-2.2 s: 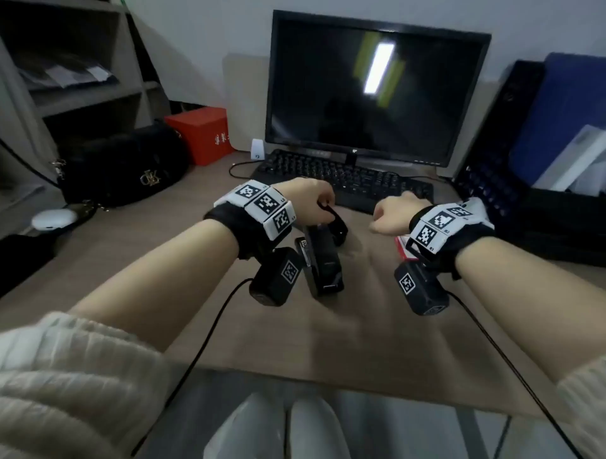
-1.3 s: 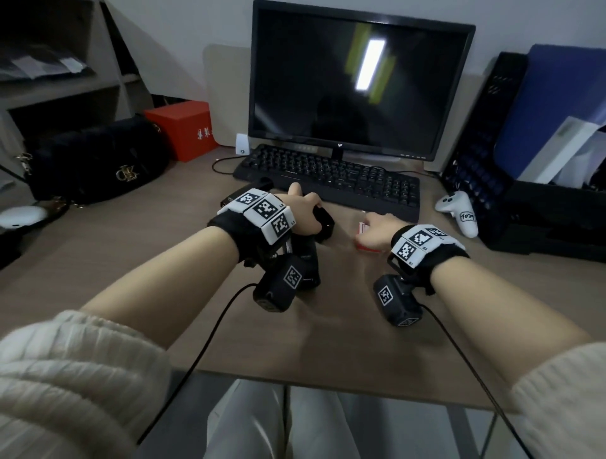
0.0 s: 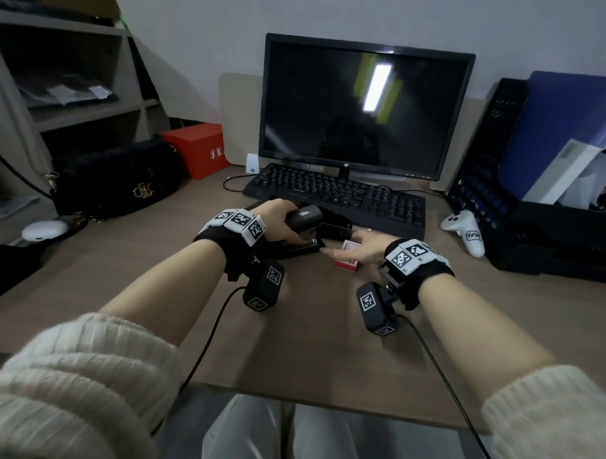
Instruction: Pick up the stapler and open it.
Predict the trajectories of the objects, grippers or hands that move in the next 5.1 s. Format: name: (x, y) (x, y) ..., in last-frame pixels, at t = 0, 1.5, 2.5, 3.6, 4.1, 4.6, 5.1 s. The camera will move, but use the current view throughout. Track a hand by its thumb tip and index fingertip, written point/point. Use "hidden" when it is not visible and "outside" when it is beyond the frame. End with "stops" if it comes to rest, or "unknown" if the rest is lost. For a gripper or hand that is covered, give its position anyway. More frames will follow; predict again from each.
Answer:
black stapler: (301, 230) (290, 229) (279, 235) (284, 235) stops
left hand: (303, 239)/(296, 221) (290, 187)/(287, 197) (238, 174)/(247, 201) (213, 223)/(222, 200) (235, 182)/(221, 180) (234, 186)/(224, 180) (228, 188)/(231, 175)
right hand: (319, 249)/(345, 240) (329, 211)/(321, 224) (334, 219)/(321, 221) (343, 223)/(332, 216) (353, 245)/(339, 225) (367, 229)/(362, 227) (350, 249)/(360, 239)

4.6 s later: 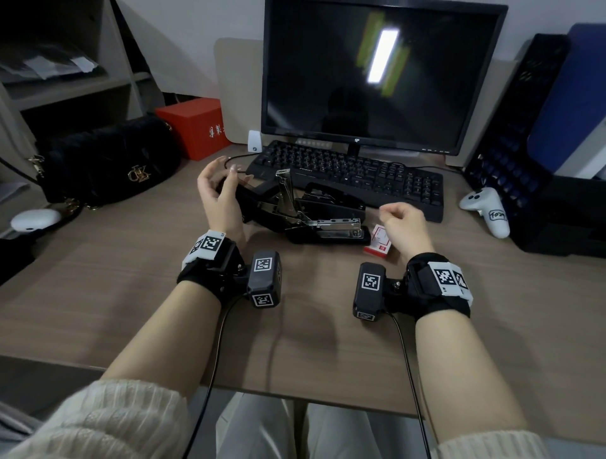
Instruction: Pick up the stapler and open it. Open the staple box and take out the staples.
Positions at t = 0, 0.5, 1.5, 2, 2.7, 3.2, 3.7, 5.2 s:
black stapler: (298, 221) (297, 220) (300, 216) (272, 202) stops
red and white staple box: (379, 241) (378, 242) (373, 233) (333, 177) (339, 196) (333, 193) (332, 197) (351, 236)
left hand: (237, 167)/(225, 160) (230, 169)/(233, 154) (257, 155)/(243, 141) (329, 167)/(327, 157) (336, 188)/(348, 192) (336, 195)/(339, 189) (338, 194)/(343, 191) (330, 229)/(343, 218)
right hand: (382, 211)/(377, 208) (364, 233)/(374, 221) (342, 237)/(369, 212) (335, 179)/(367, 168) (351, 170)/(354, 186) (352, 181)/(347, 193) (345, 182)/(347, 197) (365, 208)/(366, 217)

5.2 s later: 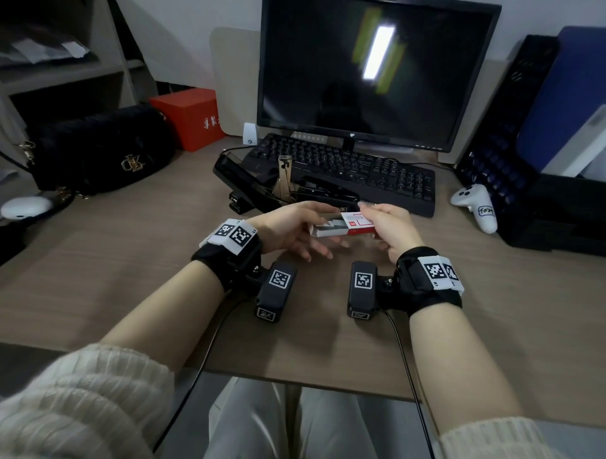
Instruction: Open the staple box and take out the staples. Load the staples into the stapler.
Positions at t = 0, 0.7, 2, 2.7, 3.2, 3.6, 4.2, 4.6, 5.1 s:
red and white staple box: (347, 224) (350, 240) (347, 245) (348, 246) (349, 245) (349, 244) (343, 242) stops
strip of staples: hidden hidden hidden hidden (320, 233) (322, 228) (321, 225) (322, 219) (333, 192)
left hand: (325, 221)/(338, 211) (325, 246)/(329, 226) (319, 250)/(325, 219) (318, 250)/(323, 223) (319, 250)/(324, 223) (323, 246)/(324, 223) (324, 234)/(320, 232) (318, 227)/(315, 226) (312, 227)/(307, 227)
right hand: (359, 201)/(360, 210) (354, 221)/(360, 224) (325, 240)/(324, 238) (323, 240)/(324, 236) (321, 231)/(321, 233) (322, 232)/(319, 230) (320, 227)/(322, 226) (320, 218)/(319, 217) (331, 191)/(331, 184)

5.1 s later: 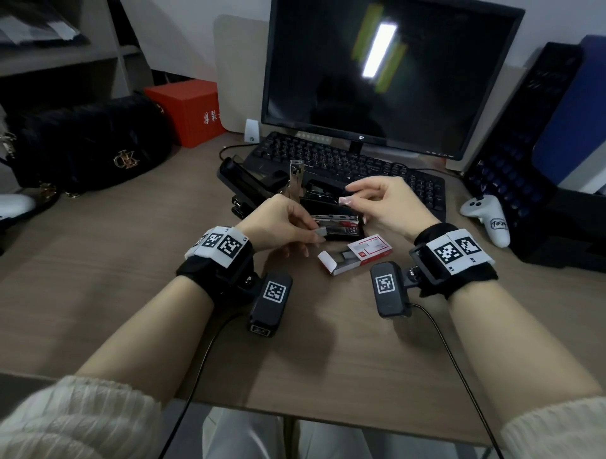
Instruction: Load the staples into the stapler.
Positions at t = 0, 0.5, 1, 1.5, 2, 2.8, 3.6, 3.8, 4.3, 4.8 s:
strip of staples: (345, 200) (329, 216) (327, 217) (326, 216) (327, 217) hidden hidden hidden hidden hidden
strip of staples: (321, 232) (318, 236) (318, 235) (318, 235) (318, 234) (318, 235) (324, 221) (326, 218) (346, 217) (346, 217)
left hand: (322, 238)/(315, 237) (319, 242)/(314, 240) (319, 241)/(313, 239) (319, 241)/(313, 237) (319, 241)/(312, 237) (319, 241)/(313, 237) (321, 213)/(323, 224) (325, 211)/(324, 229) (324, 215)/(321, 237) (324, 207)/(322, 235)
right hand: (343, 199)/(343, 191) (322, 216)/(327, 210) (322, 221)/(325, 213) (323, 217)/(327, 218) (323, 221)/(327, 217) (321, 202)/(331, 222) (320, 232)/(318, 222) (321, 225)/(323, 221) (342, 225)/(353, 219) (343, 225)/(352, 219)

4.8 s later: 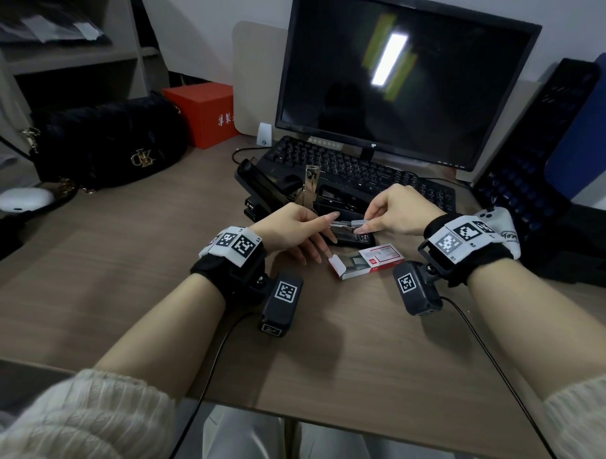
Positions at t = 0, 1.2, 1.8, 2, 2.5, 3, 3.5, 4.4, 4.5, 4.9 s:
black stapler: (303, 202) (303, 202) (303, 202) (303, 202) (303, 202) (311, 218) (315, 217) (350, 223) (348, 226) (347, 227)
left hand: (337, 213)/(334, 241) (336, 212)/(332, 241) (337, 212)/(333, 240) (336, 212)/(333, 240) (333, 208)/(333, 237) (298, 217)/(284, 239) (295, 179)/(265, 176) (337, 204)/(336, 199) (338, 208)/(337, 202) (342, 216)/(336, 204)
right hand: (354, 231)/(364, 225) (354, 236)/(365, 228) (349, 234)/(349, 219) (352, 233)/(351, 223) (356, 234)/(358, 218) (351, 247)/(360, 238) (353, 247)/(361, 237) (366, 204)/(360, 210) (366, 212)/(361, 218) (363, 214)/(358, 220)

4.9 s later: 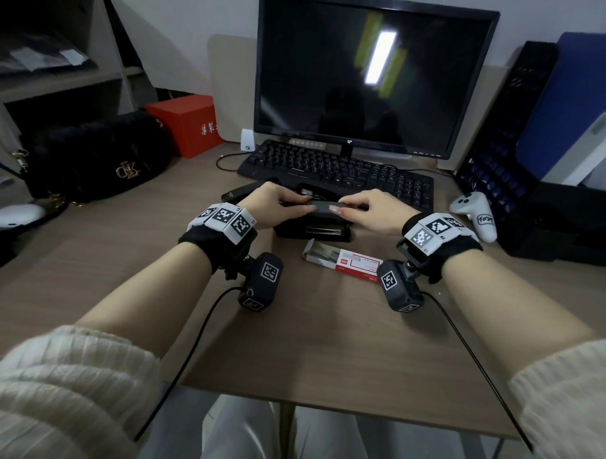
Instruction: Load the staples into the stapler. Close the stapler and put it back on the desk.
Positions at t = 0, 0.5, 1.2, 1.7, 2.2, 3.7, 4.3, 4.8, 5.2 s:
black stapler: (315, 220) (318, 216) (353, 195) (373, 210) (365, 222) (365, 221) (365, 221) (361, 228) (361, 228)
black stapler: (316, 198) (316, 198) (316, 198) (316, 198) (316, 198) (316, 198) (316, 216) (316, 196) (317, 191)
left hand: (313, 210)/(310, 199) (302, 237)/(300, 210) (357, 206)/(328, 202) (379, 225)/(358, 214) (356, 190)/(351, 198) (307, 180)/(292, 184) (310, 227)/(294, 190) (301, 204)/(300, 153) (298, 199)/(301, 149)
right hand: (332, 207)/(331, 214) (339, 189)/(341, 202) (370, 146)/(371, 172) (361, 197)/(363, 206) (366, 202)/(376, 208) (363, 192)/(390, 182) (362, 191)/(387, 181) (355, 184)/(375, 169) (320, 195)/(346, 177)

